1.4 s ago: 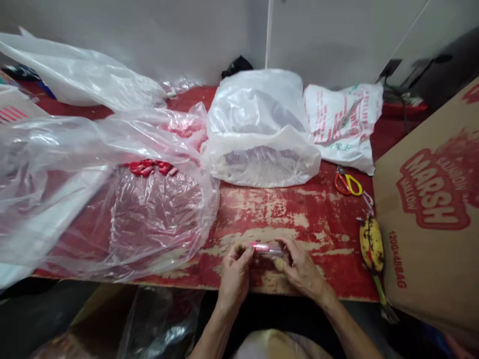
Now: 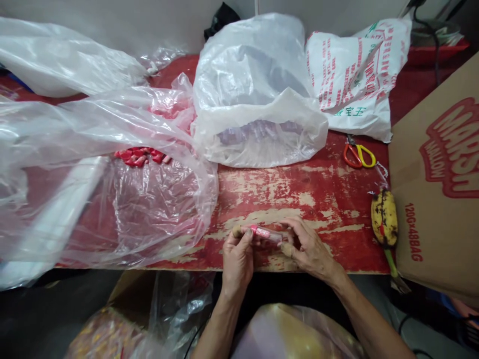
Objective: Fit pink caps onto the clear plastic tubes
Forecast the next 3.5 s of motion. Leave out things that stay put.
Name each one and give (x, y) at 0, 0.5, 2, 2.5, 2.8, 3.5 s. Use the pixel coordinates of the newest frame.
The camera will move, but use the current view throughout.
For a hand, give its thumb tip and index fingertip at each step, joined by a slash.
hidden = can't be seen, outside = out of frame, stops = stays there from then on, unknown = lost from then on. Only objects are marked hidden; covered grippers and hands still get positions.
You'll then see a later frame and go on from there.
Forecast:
right hand: (282, 241)/(277, 226) (284, 238)/(277, 230) (280, 236)/(278, 228) (279, 232)/(277, 232) (277, 236)/(275, 223) (275, 238)/(276, 228)

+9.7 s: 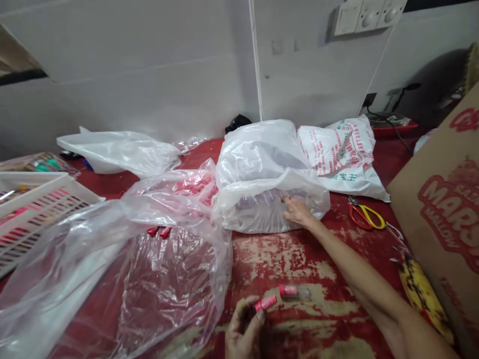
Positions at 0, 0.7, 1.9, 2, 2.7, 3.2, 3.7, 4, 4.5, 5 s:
pink cap: (266, 303) (312, 322) (309, 337) (309, 341) (302, 325) (304, 320) (304, 335) (301, 339) (302, 338) (302, 334)
clear plastic tube: hidden (336, 319) (330, 340) (332, 342) (323, 327) (324, 324) (326, 337) (323, 340) (324, 338) (322, 333)
left hand: (261, 310)/(255, 300) (308, 333)/(295, 316) (299, 346)/(294, 319) (299, 349)/(296, 324) (296, 334)/(293, 317) (296, 326)/(294, 309) (293, 344)/(291, 327) (290, 347)/(288, 330) (291, 348)/(289, 328) (291, 341)/(288, 323)
right hand: (284, 213)/(282, 205) (339, 329)/(331, 308) (333, 346)/(333, 356) (334, 349)/(331, 354) (327, 333)/(321, 330) (326, 326)/(326, 332) (327, 337)/(328, 347) (324, 343)/(325, 352) (322, 341)/(317, 333) (324, 331)/(322, 339)

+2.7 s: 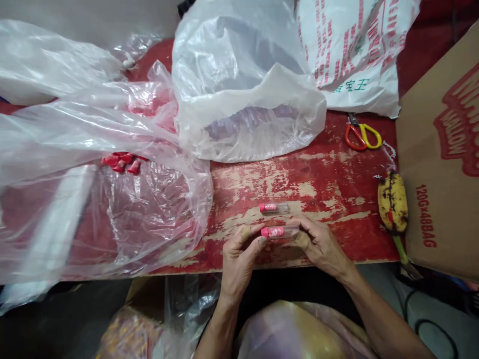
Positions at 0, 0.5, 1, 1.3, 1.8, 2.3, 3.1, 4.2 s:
clear plastic tube: (291, 231) (293, 229) (292, 237) (289, 240) (291, 238) (289, 235) (286, 236) (286, 240)
left hand: (265, 238)/(264, 226) (267, 232)/(266, 221) (262, 244)/(262, 233) (260, 246)/(259, 235) (261, 246)/(260, 234) (262, 242)/(260, 231) (256, 242)/(255, 232) (258, 244)/(258, 234)
right hand: (294, 235)/(290, 233) (294, 230)/(294, 234) (293, 237)/(293, 243) (289, 241)/(290, 246) (288, 240)/(285, 235) (292, 234)/(289, 239) (283, 242)/(282, 237) (287, 240)/(285, 247)

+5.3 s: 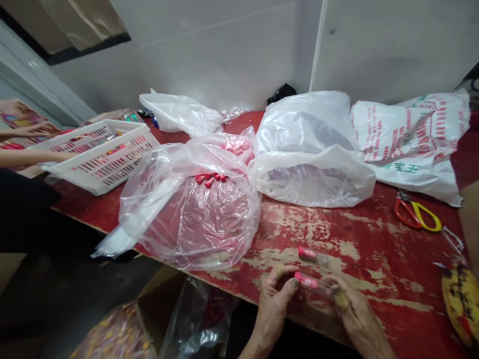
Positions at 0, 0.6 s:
right hand: (328, 288)/(319, 283) (333, 286)/(325, 297)

